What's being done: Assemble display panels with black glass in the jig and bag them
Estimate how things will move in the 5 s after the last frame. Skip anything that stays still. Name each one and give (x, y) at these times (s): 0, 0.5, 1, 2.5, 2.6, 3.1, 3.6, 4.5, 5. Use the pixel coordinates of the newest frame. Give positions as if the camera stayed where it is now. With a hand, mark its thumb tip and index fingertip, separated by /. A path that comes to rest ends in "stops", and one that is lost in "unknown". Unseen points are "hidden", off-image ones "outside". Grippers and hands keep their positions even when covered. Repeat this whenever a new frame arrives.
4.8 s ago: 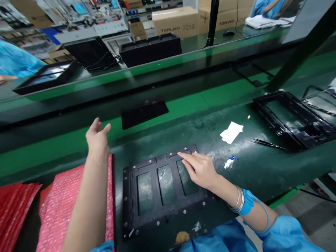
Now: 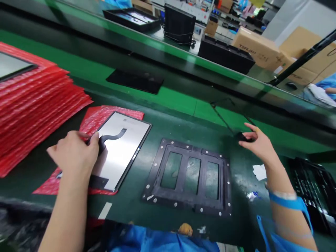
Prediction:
display panel with flex cable: (113, 150) (114, 151) (119, 155) (166, 160) (174, 162) (192, 173) (207, 183) (205, 187) (203, 180)
left hand: (101, 131)/(85, 138) (97, 137)/(93, 142) (99, 166)/(92, 146) (154, 161)/(156, 136) (161, 163)/(162, 140) (172, 180)/(180, 149) (165, 172)/(162, 147) (167, 182)/(171, 157) (167, 183)/(172, 158)

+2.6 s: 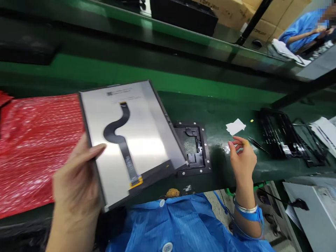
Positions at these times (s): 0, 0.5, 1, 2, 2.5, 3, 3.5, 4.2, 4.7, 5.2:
display panel with flex cable: (131, 140) (159, 147) (180, 152) (178, 156) (176, 151) (176, 150) (168, 149) (168, 147) (173, 147) (162, 137)
left hand: (111, 144)/(108, 120) (105, 152)/(120, 120) (131, 154)/(126, 132) (140, 164)/(140, 140) (142, 165)/(141, 140) (145, 163)/(142, 141) (190, 176)/(192, 157) (180, 136)/(177, 124) (142, 122)/(140, 117) (110, 115)/(112, 123)
right hand: (231, 144)/(232, 141) (191, 155)/(180, 143) (203, 137)/(204, 131) (194, 140)/(198, 135) (192, 137)/(198, 134) (194, 136)/(206, 145) (195, 127)/(207, 131) (202, 123)/(205, 128) (205, 119)/(209, 132) (203, 126)/(196, 129)

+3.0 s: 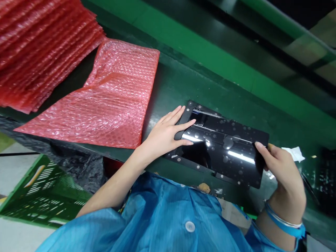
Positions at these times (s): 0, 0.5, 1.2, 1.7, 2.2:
display panel with flex cable: (226, 147) (212, 140) (214, 139) (234, 144) (230, 129)
left hand: (191, 144)/(194, 121) (229, 178)/(237, 160) (234, 134)/(234, 120) (220, 106)/(216, 99) (192, 85)/(191, 94)
right hand: (253, 142)/(259, 157) (250, 131)/(259, 141) (259, 130)/(258, 137) (286, 131)/(270, 145) (288, 140)/(261, 136)

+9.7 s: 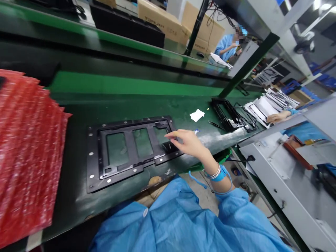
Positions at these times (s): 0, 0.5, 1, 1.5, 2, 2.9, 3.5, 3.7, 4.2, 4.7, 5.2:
display panel with flex cable: hidden hidden hidden hidden hidden (171, 114) (163, 144) (157, 143) stops
right hand: (171, 140)/(163, 138) (169, 136)/(162, 134) (168, 129)/(161, 131) (178, 121)/(173, 123) (188, 154)/(195, 140) (185, 113)/(185, 111) (162, 130)/(167, 127) (163, 131)/(168, 127) (164, 131)/(168, 127) (161, 130)/(166, 125) (163, 132)/(172, 133)

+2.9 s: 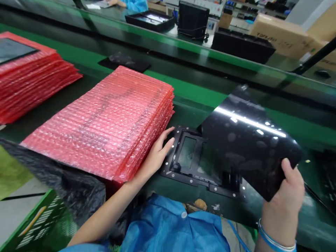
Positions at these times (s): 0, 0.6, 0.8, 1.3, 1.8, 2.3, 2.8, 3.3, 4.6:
display panel with flex cable: (249, 140) (219, 163) (214, 161) (212, 162) (210, 159) (210, 158) (208, 155) (209, 154) (240, 151)
left hand: (175, 137)/(175, 129) (181, 154)/(181, 135) (181, 155)/(181, 136) (181, 154)/(184, 139) (180, 153)/(187, 144) (182, 154)/(186, 143) (191, 156)/(197, 145) (233, 196)/(237, 182) unknown
right hand: (280, 157)/(279, 153) (236, 158)/(240, 155) (236, 158)/(240, 155) (236, 158)/(240, 154) (234, 156)/(239, 151) (234, 157)/(242, 163) (241, 142)/(250, 154) (232, 145)/(246, 147) (250, 136)/(245, 151)

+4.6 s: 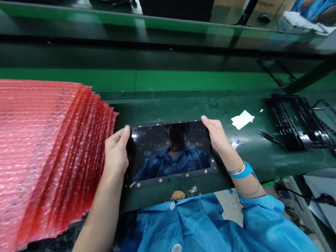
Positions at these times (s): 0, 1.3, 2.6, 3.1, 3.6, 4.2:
display panel with flex cable: (169, 150) (160, 131) hidden (144, 78) stops
thin black plastic frame: (276, 72) (276, 72) (276, 72) (276, 72) (235, 48) hidden
right hand: (201, 116)/(205, 131) (198, 119)/(194, 134) unknown

